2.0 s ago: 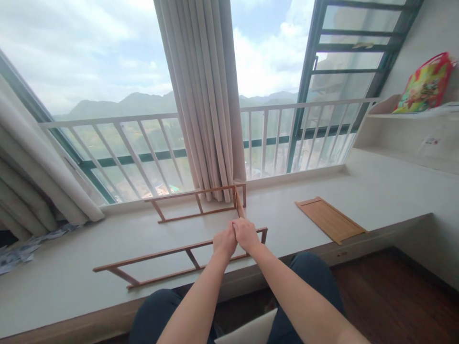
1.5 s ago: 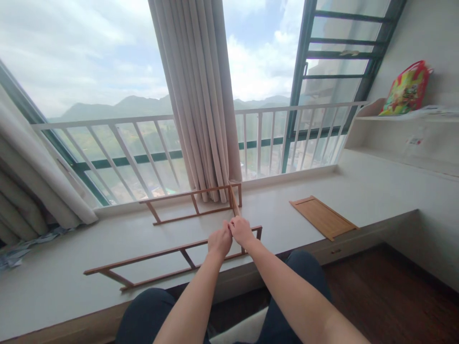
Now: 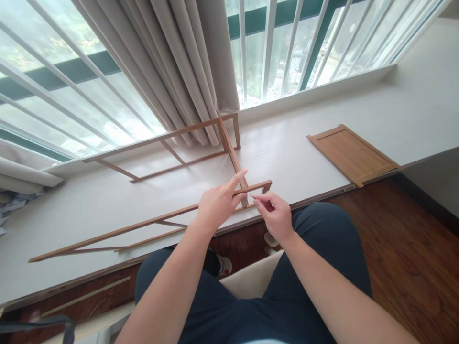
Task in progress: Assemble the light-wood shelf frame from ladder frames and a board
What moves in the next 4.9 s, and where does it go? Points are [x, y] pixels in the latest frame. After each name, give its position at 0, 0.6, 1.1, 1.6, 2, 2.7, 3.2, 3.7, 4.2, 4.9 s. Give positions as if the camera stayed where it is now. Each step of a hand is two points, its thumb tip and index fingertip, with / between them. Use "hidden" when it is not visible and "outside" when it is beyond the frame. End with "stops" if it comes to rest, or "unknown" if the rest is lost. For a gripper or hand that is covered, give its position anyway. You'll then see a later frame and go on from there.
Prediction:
light-wood ladder frame: [159, 223] [160, 228] [161, 231] stops
small metal hex key: [255, 200] [257, 202] [259, 201] [257, 198] [258, 195] [262, 198] [270, 209] [267, 213] [269, 215] [257, 212]
right hand: [256, 201]/[254, 199] [252, 200]/[249, 201] [254, 198]/[251, 199] [252, 196]/[250, 198] [251, 195]/[252, 196] [252, 196]/[254, 194] [266, 204]/[261, 201] [258, 208]/[255, 206] [263, 213]/[259, 208] [258, 215]/[255, 216]

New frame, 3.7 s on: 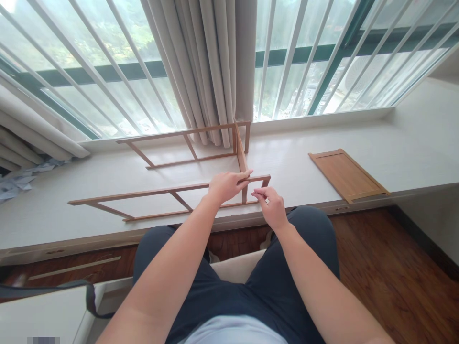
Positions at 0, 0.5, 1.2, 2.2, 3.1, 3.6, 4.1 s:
small metal hex key: [263, 199] [264, 198] [255, 194] [252, 191] [254, 192] [254, 196] [251, 192]

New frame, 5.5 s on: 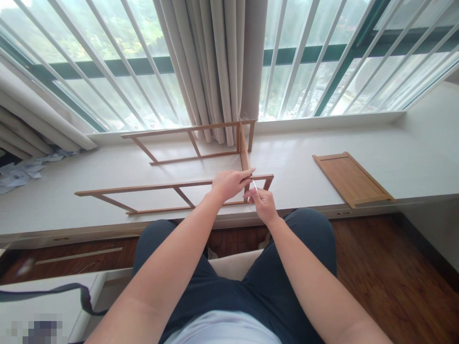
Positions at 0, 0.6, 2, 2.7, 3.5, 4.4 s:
right hand: [252, 189]/[244, 199] [254, 187]/[248, 199] [254, 190]/[255, 197] stops

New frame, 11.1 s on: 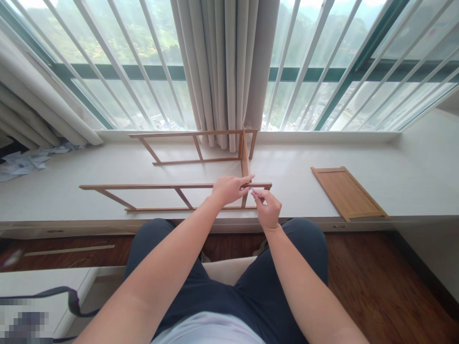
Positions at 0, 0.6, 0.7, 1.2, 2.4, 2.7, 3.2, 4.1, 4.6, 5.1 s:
right hand: [254, 193]/[253, 193] [252, 193]/[248, 193] [252, 194]/[247, 192] [253, 194]/[248, 190] [252, 191]/[250, 188] [250, 192]/[249, 186] [251, 197]/[250, 186] [251, 197]/[253, 202] stops

